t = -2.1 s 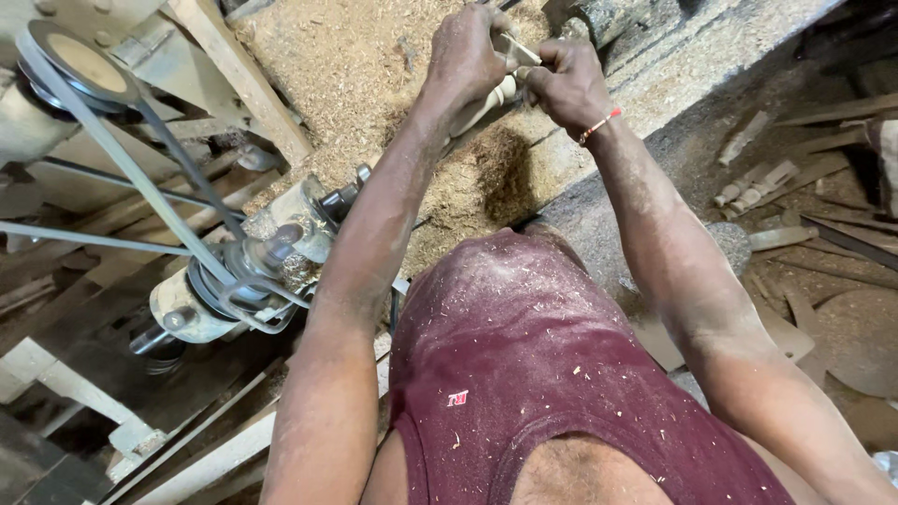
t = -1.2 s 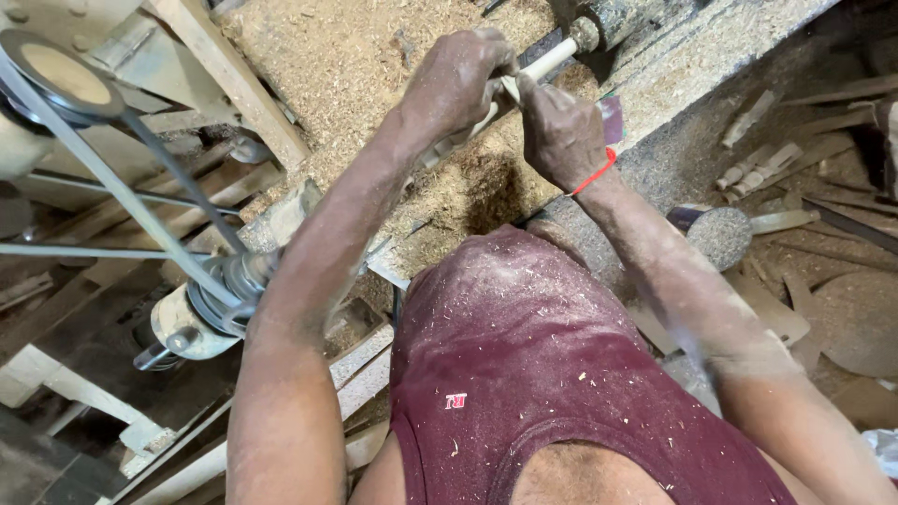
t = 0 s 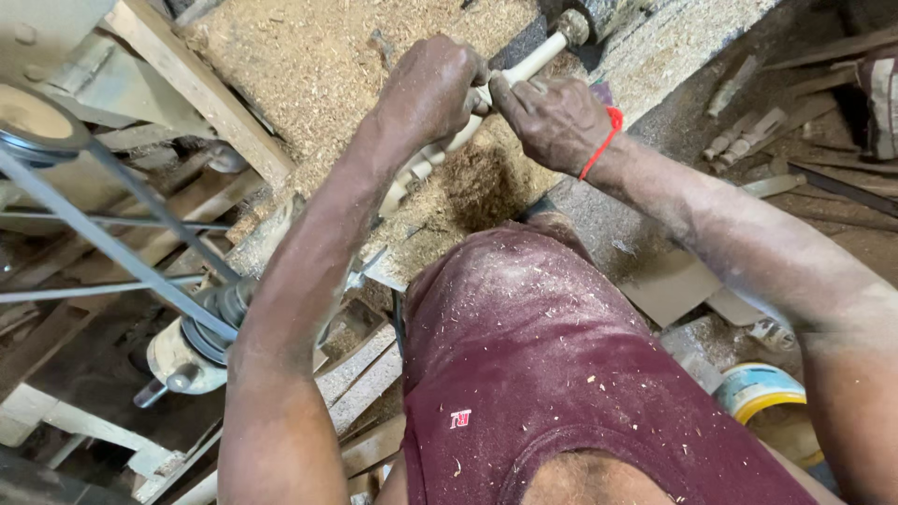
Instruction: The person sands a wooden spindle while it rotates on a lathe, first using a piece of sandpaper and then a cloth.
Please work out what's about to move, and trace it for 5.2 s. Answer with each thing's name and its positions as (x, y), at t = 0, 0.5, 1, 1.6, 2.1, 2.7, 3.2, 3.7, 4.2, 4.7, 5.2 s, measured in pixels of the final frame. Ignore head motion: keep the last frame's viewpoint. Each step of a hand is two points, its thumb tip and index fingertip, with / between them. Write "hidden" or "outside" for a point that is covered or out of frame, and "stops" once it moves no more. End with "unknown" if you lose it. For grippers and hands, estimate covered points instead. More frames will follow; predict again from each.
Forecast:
folded pale sandpaper: (483, 95) (496, 76) (490, 86) (494, 90) (495, 91) (497, 84) (502, 76) (478, 91) (480, 112) stops
left hand: (463, 90)/(476, 85) (479, 72)/(474, 66) (482, 89)/(489, 63) (483, 89)/(497, 66) (480, 91)/(490, 64) (484, 90)/(487, 74) (482, 80)/(487, 65) (471, 94)/(478, 82) (459, 97)/(468, 99) (447, 102)/(468, 102) (444, 93)/(465, 93)
right hand: (516, 100)/(502, 77) (511, 87)/(497, 77) (499, 103)/(490, 99) (497, 104)/(494, 94) (509, 104)/(499, 85) (500, 103)/(494, 87) (503, 94)/(496, 97) (500, 104)/(492, 98) (497, 120)/(488, 104) (504, 122)/(485, 103) (512, 116)/(487, 96)

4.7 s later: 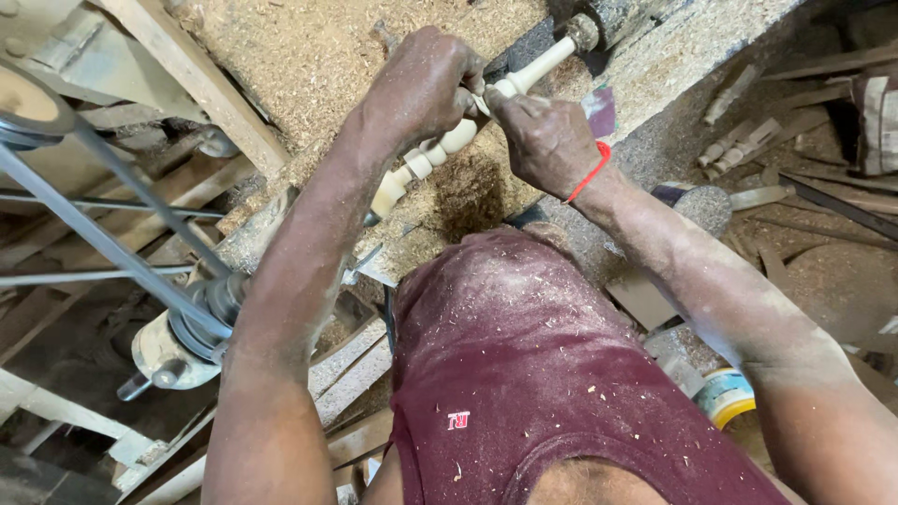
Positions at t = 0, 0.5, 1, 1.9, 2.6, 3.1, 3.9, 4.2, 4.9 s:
folded pale sandpaper: (481, 104) (480, 99) (478, 106) (489, 106) (489, 106) (488, 106) (487, 108) (489, 110) (462, 120)
left hand: (452, 91)/(473, 92) (449, 82)/(470, 83) (451, 94)/(467, 89) (470, 94)/(472, 93) (468, 98)/(473, 100) (467, 105)/(468, 95) (462, 98)/(470, 99) (469, 108)/(470, 99) (442, 113)/(451, 114)
right hand: (510, 115)/(492, 94) (518, 109)/(494, 86) (500, 124)/(490, 105) (501, 134)/(492, 103) (495, 139)/(490, 107) (500, 144)/(487, 102) (494, 139)/(490, 108) (503, 145)/(492, 108) (485, 155)/(471, 117)

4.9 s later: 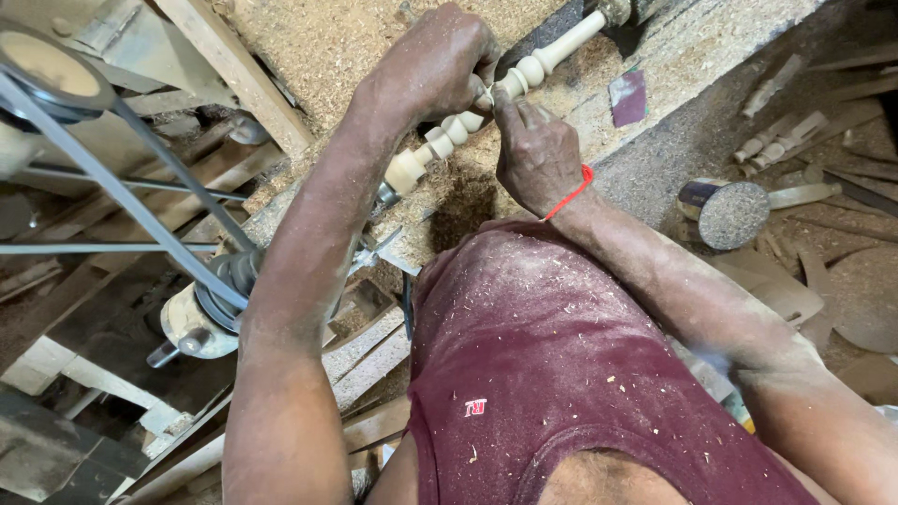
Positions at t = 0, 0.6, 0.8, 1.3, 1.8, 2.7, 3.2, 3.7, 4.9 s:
folded pale sandpaper: (490, 93) (484, 98) (486, 92) (492, 84) (484, 92) (476, 98) (480, 90) (494, 80) (511, 70)
left hand: (469, 86)/(478, 86) (475, 103)/(472, 89) (474, 93)/(477, 84) (473, 89)/(484, 78) (470, 111)/(472, 90) (458, 98)/(469, 88) (464, 107)/(471, 85) (483, 89)/(482, 79) (487, 77)/(495, 67)
right hand: (512, 130)/(500, 88) (512, 132)/(497, 90) (517, 124)/(503, 83) (520, 111)/(510, 75) (512, 116)/(499, 84) (499, 124)/(490, 87) (506, 112)/(494, 78) (519, 98)/(512, 69) (519, 107)/(517, 64)

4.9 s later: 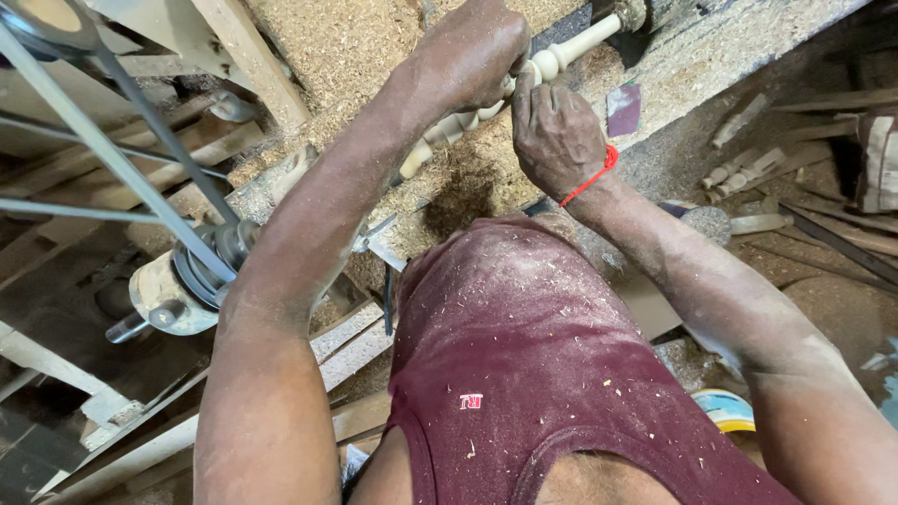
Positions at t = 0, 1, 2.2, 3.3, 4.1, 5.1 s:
folded pale sandpaper: (525, 73) (517, 75) (519, 77) (496, 83) (499, 82) (507, 81)
left hand: (499, 77)/(509, 68) (490, 83)/(497, 74) (503, 76)/(485, 57) (481, 90)/(489, 70) (494, 86)/(497, 66) (487, 81)/(502, 57)
right hand: (528, 110)/(532, 67) (531, 109)/(526, 65) (523, 93)/(515, 102) (497, 107)/(501, 85) stops

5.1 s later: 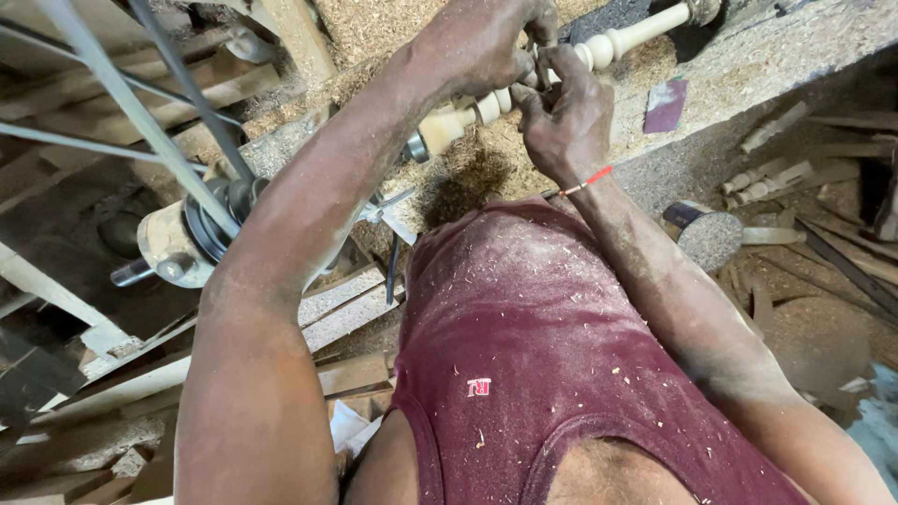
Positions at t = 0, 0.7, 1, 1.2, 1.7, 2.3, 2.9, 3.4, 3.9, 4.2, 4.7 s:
folded pale sandpaper: (540, 67) (527, 57) (531, 57) (534, 57) (538, 55) (542, 51) (532, 62) (546, 46) (539, 54) (530, 67) (528, 60)
left hand: (520, 65)/(538, 41) (516, 72)/(523, 46) (519, 79)/(535, 47) (528, 76)/(539, 37) (525, 62)/(532, 35) (534, 59)/(530, 37) (527, 64)/(535, 42) (534, 53)/(533, 32) (537, 57)/(536, 38) (503, 76)/(518, 52) (506, 76)/(524, 45)
right hand: (529, 87)/(538, 67) (531, 77)/(537, 78) (525, 79)/(530, 76) (526, 79)/(535, 71) (528, 76)/(542, 75) (533, 72)/(537, 74) (523, 80)/(534, 63) (538, 64)/(539, 62) (542, 75)/(546, 78) (525, 86)/(536, 88) (527, 79)/(534, 85)

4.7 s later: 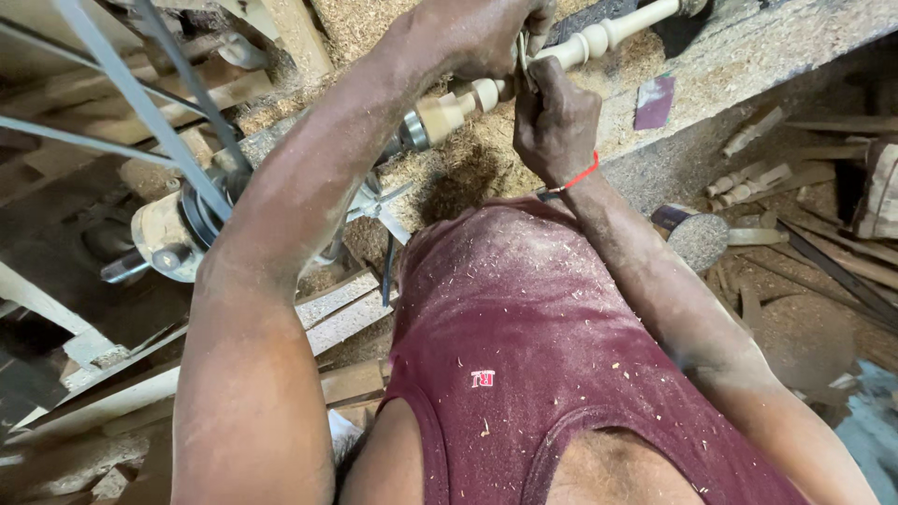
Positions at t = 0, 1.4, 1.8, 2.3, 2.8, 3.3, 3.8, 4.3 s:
folded pale sandpaper: (525, 59) (525, 52) (544, 48) (567, 67) (564, 80) (583, 75) (570, 75) (576, 65)
left hand: (503, 74)/(520, 45) (512, 63)/(520, 35) (528, 50)/(532, 24) (536, 70)/(551, 40) (552, 59)/(558, 52) (573, 71)/(568, 51) (552, 53)/(530, 47) (585, 25)/(559, 31)
right hand: (524, 77)/(530, 83) (525, 65)/(530, 73) (550, 65)/(550, 74) (575, 86)/(569, 94) (584, 82)/(578, 67) (601, 83)/(595, 82) (599, 83)/(601, 79) (582, 67)/(588, 40)

